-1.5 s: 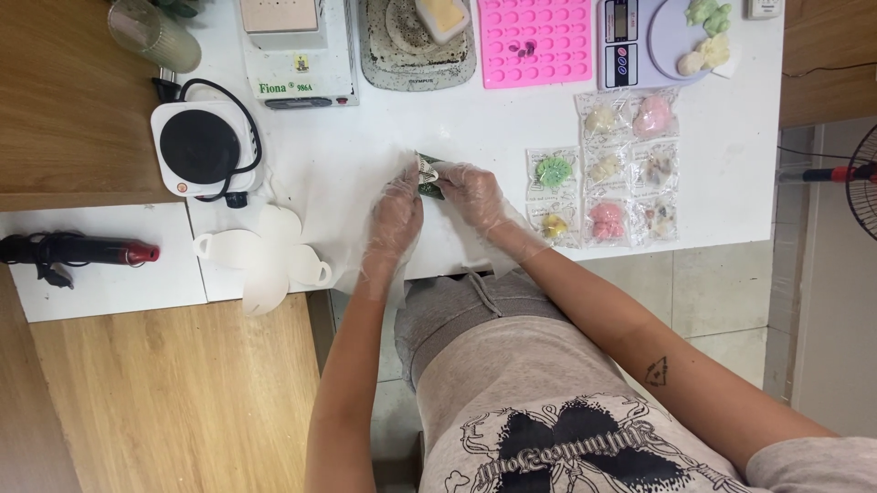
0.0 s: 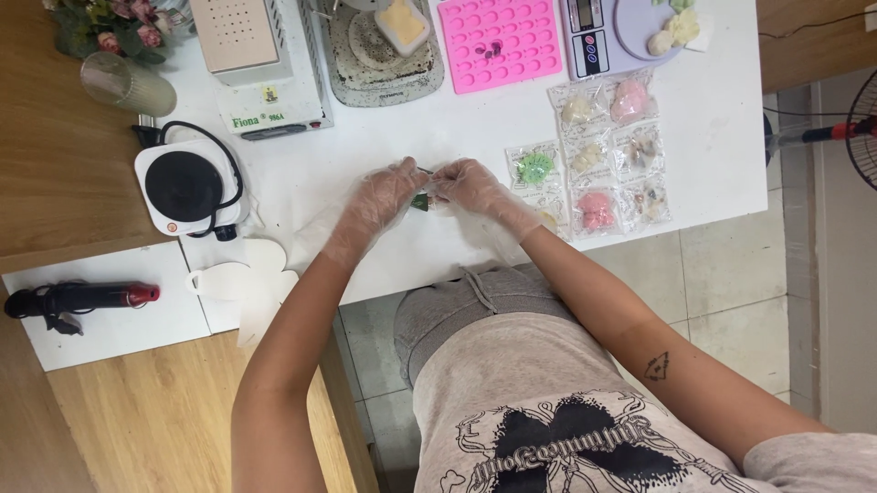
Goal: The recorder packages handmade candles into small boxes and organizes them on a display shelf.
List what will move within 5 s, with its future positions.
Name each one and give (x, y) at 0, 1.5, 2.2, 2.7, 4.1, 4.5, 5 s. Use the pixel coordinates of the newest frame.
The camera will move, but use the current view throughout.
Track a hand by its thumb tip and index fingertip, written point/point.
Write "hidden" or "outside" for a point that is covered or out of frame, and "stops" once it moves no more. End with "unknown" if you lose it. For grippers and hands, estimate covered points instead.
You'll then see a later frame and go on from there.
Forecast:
green leaf-print paper gift box: (425, 192) (403, 177) (413, 173) (423, 180) (439, 192) (364, 179) (216, 152)
left hand: (406, 189)/(418, 182) (416, 198)/(380, 176) (419, 182)/(399, 161) (422, 181)/(407, 171) (435, 176)/(432, 171) (328, 137)/(322, 130) (158, 210)/(121, 210)
right hand: (431, 186)/(430, 186) (426, 179)/(427, 167) (436, 172)/(425, 154) (432, 174)/(435, 168) (457, 178)/(457, 174) (450, 183)/(454, 188) (481, 170)/(480, 173)

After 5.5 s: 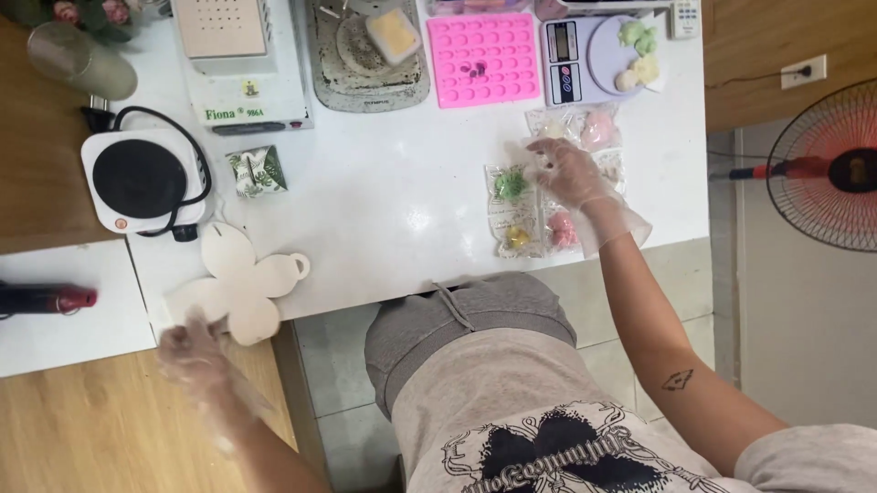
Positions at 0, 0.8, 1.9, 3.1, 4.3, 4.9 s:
green leaf-print paper gift box: (238, 285) (393, 171) (380, 163) (414, 188) (406, 226) (407, 234)
green candle in clear wrapper: (510, 183) (503, 166) (388, 158) (417, 188) hidden hidden
left hand: (192, 317)/(200, 332) (358, 187)/(349, 180) (363, 184)/(354, 178) (334, 197)/(344, 184) (398, 234)/(393, 219) (385, 218)/(368, 191)
right hand: (533, 172)/(530, 148) (512, 173)/(523, 158) (385, 172)/(399, 139) (462, 189)/(470, 179) (425, 237)/(425, 213) (419, 231)/(421, 222)

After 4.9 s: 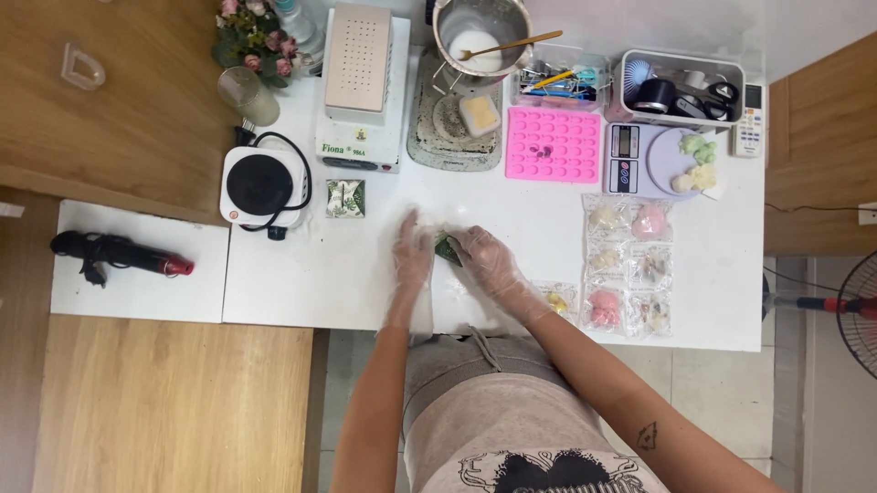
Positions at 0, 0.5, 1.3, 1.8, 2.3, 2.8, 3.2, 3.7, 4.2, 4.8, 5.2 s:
green leaf-print paper gift box: (444, 245) (447, 226) (452, 217) (453, 217) (454, 218) (452, 222) (452, 223) (452, 224) (451, 227) (438, 213) (442, 205)
left hand: (425, 232)/(410, 209) (436, 235)/(443, 198) (443, 234)/(438, 201) (447, 228)/(446, 205) (445, 222)/(440, 210) (432, 230)/(443, 217) (437, 231)/(444, 218) (436, 234)/(448, 217) (437, 230)/(445, 223) (434, 253)/(397, 234) (435, 217)/(408, 193)
right hand: (453, 241)/(455, 232) (459, 227)/(458, 222) (459, 222)/(451, 206) (463, 221)/(459, 210) (465, 221)/(461, 208) (465, 219)/(462, 208) (462, 226)/(456, 221) (458, 220)/(464, 227) (478, 213)/(475, 206) (453, 216)/(447, 205) (457, 206)/(456, 196)

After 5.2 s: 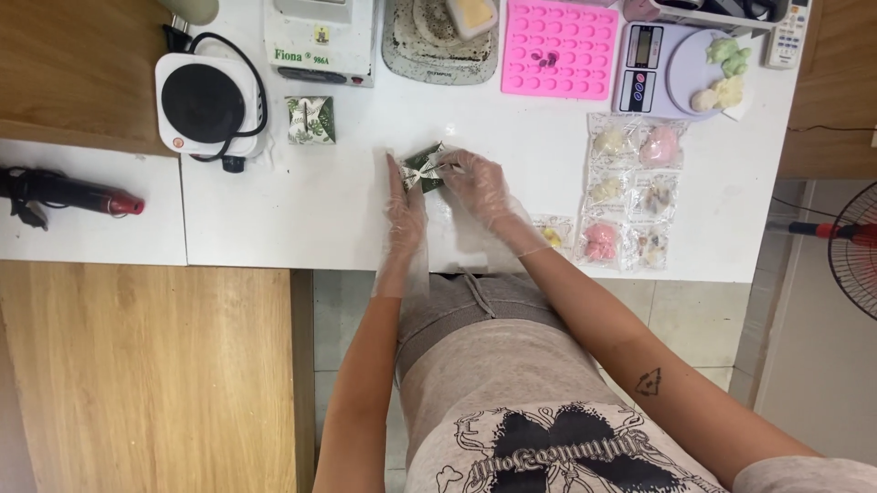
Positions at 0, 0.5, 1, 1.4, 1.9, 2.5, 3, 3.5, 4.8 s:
green leaf-print paper gift box: (423, 168) (422, 169) (425, 169) (426, 169) (424, 171) (426, 173) (426, 174) (394, 166) (391, 164)
left hand: (416, 182)/(383, 154) (411, 191)/(396, 154) (418, 178)/(406, 159) (421, 178)/(411, 160) (420, 180)/(416, 164) (424, 183)/(420, 166) (411, 189)/(423, 170) (391, 163)/(384, 162) (270, 431)/(248, 434)
right hand: (441, 170)/(440, 157) (438, 171)/(436, 158) (441, 169)/(442, 154) (443, 172)/(442, 163) (440, 180)/(436, 172) (430, 176)/(441, 177) (440, 167)/(448, 177) (487, 165)/(480, 167) (425, 270)/(409, 244)

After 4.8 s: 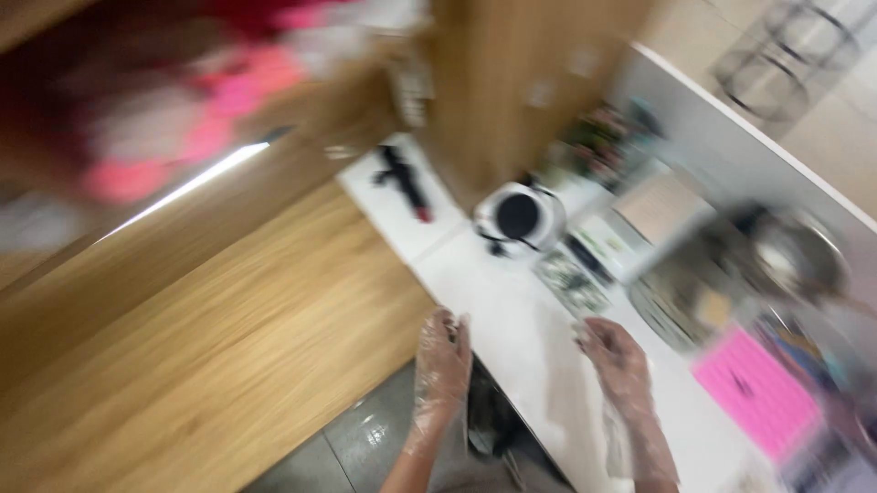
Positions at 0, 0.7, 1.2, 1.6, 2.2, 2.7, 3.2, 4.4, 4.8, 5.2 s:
stack of flat petal-shaped box blanks: hidden outside outside outside outside outside (312, 454) (450, 300) (453, 275) (452, 268)
left hand: (463, 321)/(446, 316) (213, 486)/outside outside outside outside outside outside (433, 331)/(430, 317) (440, 319)/(439, 308) (441, 308)/(441, 298)
right hand: (587, 341)/(586, 324) (328, 392)/(330, 377) (50, 432)/(86, 419) outside outside (96, 467)/(119, 452) (354, 483)/(356, 472) (483, 339)/(492, 330) (490, 299)/(504, 269) (479, 300)/(495, 274)

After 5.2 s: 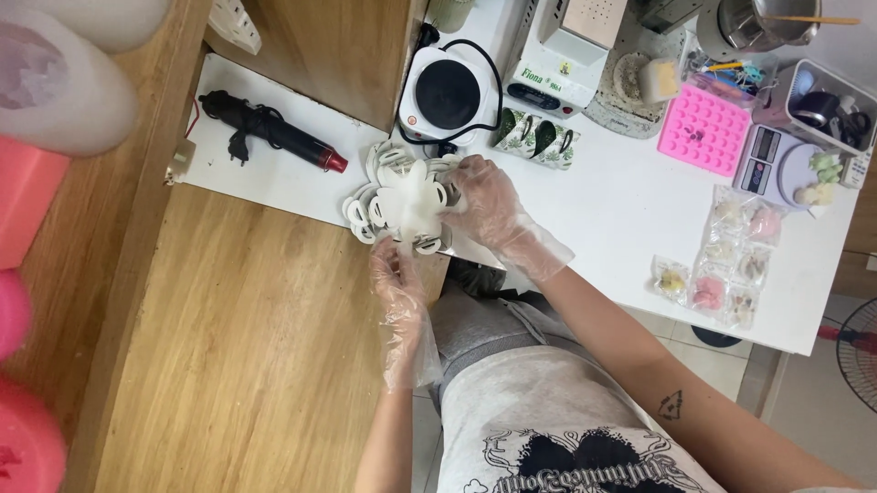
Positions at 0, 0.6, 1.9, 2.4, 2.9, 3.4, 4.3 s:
yellow candle in clear wrapper: (670, 279) (670, 279) (619, 238) (581, 223) (547, 229) (552, 222) (559, 222)
single white petal-shaped box blank: (410, 201) (469, 223) (563, 213) (569, 210) (564, 223) (568, 221) (573, 222)
left hand: (405, 252)/(394, 238) (493, 277)/(480, 266) (515, 233)/(508, 226) (524, 220)/(524, 211) (518, 224)/(521, 211) (517, 221)/(515, 212) (533, 212)/(503, 198)
right hand: (442, 219)/(447, 178) (512, 210)/(517, 201) (627, 253)/(633, 226) (592, 239)/(584, 201) (546, 232)/(554, 205) (577, 210)/(567, 202) (634, 236)/(612, 241)

